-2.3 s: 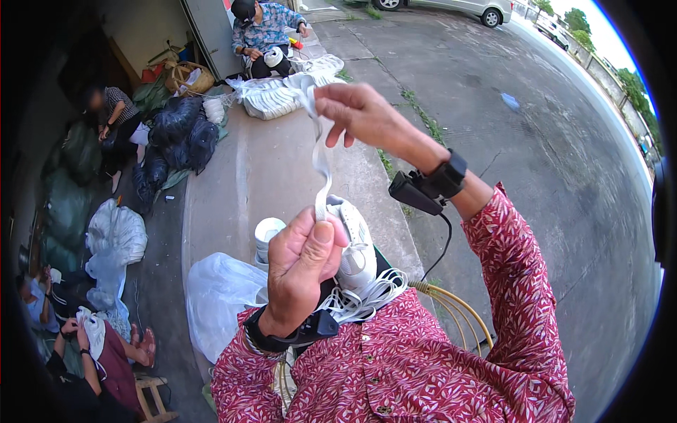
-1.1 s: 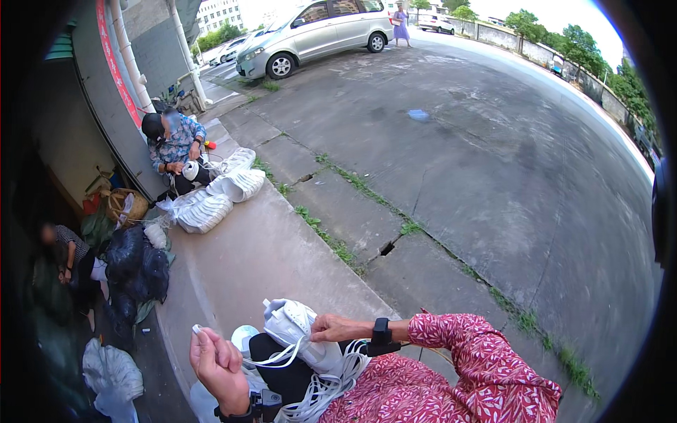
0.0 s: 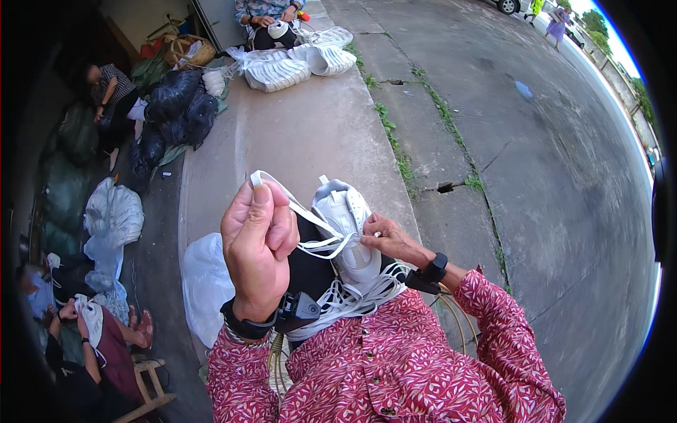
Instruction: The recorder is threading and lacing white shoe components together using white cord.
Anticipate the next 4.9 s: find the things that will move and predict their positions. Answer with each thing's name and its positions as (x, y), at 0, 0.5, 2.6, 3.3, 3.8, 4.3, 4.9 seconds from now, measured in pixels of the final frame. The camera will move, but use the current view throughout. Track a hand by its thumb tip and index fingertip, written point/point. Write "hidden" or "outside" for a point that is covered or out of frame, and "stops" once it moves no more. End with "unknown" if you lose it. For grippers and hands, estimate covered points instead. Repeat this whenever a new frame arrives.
flat white shoelace: (315, 222) (325, 227) (354, 210) (346, 199) (352, 226) (343, 224) (341, 225)
left hand: (258, 184)/(281, 199) (263, 172)/(290, 191) (330, 254)/(327, 244) (343, 268)/(336, 263) (347, 269)/(339, 265) (340, 270)/(333, 269) (329, 269)/(323, 267)
right hand: (362, 241)/(367, 243) (383, 230)/(376, 233) (381, 127)/(368, 132) (372, 128)/(362, 138) (364, 240)/(363, 237) (368, 237)/(369, 231) (352, 239)/(355, 232)

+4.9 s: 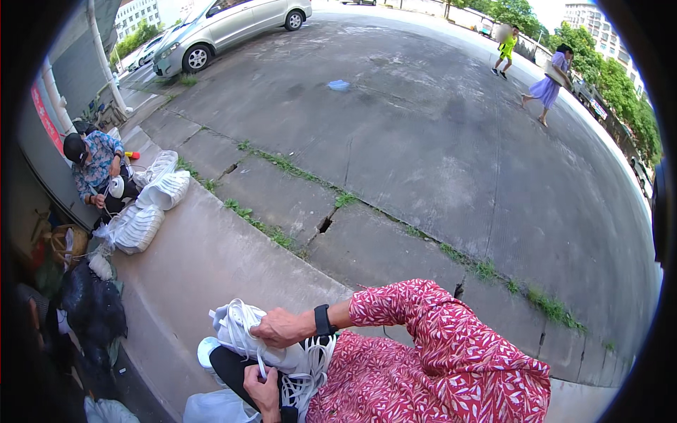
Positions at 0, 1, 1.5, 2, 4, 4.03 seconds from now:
flat white shoelace: (252, 333) (243, 331) (202, 339) (156, 345) (208, 314) (208, 315)
left hand: (273, 369)/(267, 371) (274, 363)/(261, 356) (327, 349)/(312, 333) (328, 351)/(313, 335) (268, 347)/(262, 349) (267, 346)/(261, 348)
right hand: (267, 337)/(265, 331) (231, 295)/(236, 300) (151, 301)/(156, 316) (53, 282)/(59, 291) (139, 263)/(141, 276) (139, 264)/(141, 277)

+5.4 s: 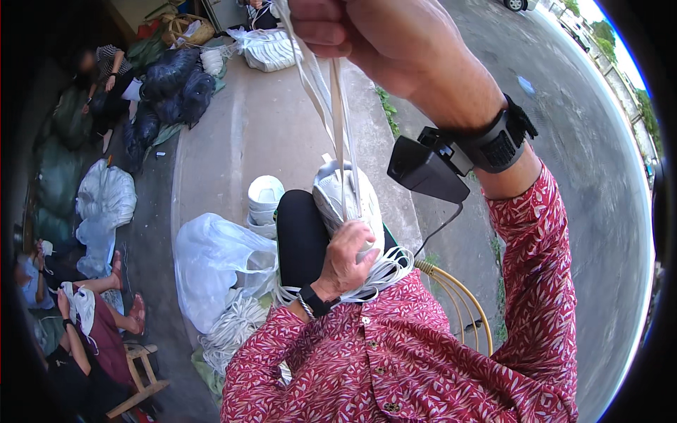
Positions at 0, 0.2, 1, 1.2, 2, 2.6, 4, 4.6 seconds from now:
flat white shoelace: (338, 132) (340, 125) (281, 185) (287, 147) (350, 222) (362, 223) (354, 224) (355, 224)
left hand: (373, 252)/(371, 233) (352, 204)/(338, 188) (211, 136)/(232, 146) (164, 185)/(171, 188) (147, 315)/(148, 318) (179, 296)/(182, 297) (337, 224)/(334, 226) (336, 225)/(333, 212)
right hand: outside outside/(272, 0) (343, 225)/(332, 222) (428, 99)/(424, 101) (576, 165)/(575, 163) (583, 227)/(583, 230) (375, 211)/(373, 211) (369, 211)/(368, 207)

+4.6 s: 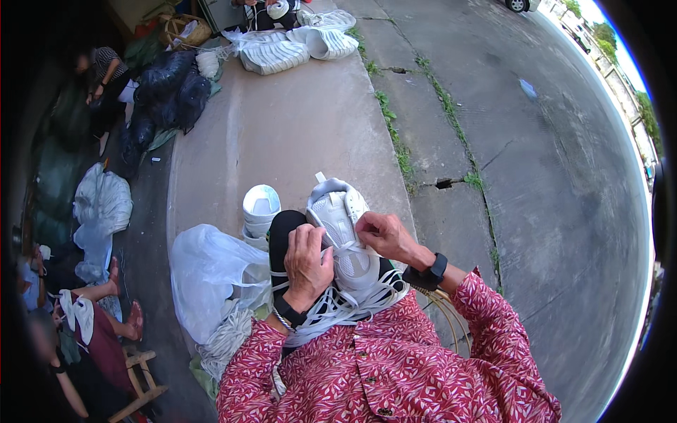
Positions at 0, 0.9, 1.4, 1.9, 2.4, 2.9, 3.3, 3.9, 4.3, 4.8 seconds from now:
flat white shoelace: (347, 247) (347, 252) (347, 255) (321, 256) (314, 257) (341, 249) (347, 252) (324, 248) (281, 259) (348, 237)
right hand: (361, 234)/(360, 229) (320, 251)/(313, 239) (354, 233)/(356, 226) (364, 225)/(353, 218) (361, 235)/(353, 225) (364, 236)/(355, 227) (359, 240)/(356, 232) (361, 237)/(366, 233) (313, 254)/(307, 245) (520, 114)/(516, 114)

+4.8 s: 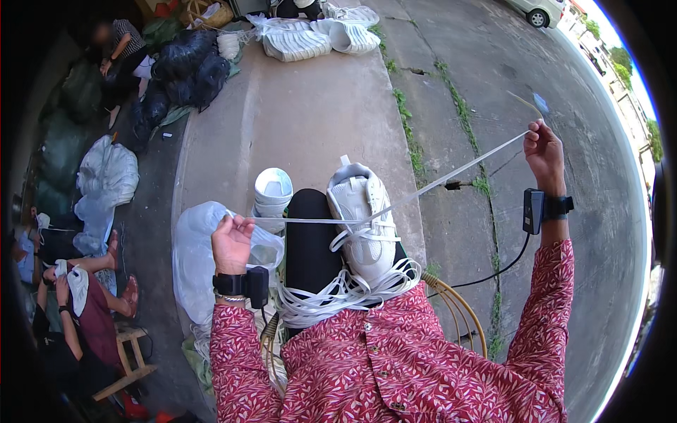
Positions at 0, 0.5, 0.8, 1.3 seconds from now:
flat white shoelace: (370, 219) (343, 232) (341, 232) (351, 223)
left hand: (221, 218)/(224, 219) (189, 261)/(194, 262) (344, 258)/(341, 247) (328, 243)/(326, 240)
right hand: (538, 122)/(534, 122) (382, 208)/(382, 213) (373, 227)/(371, 217) (387, 209)/(388, 203)

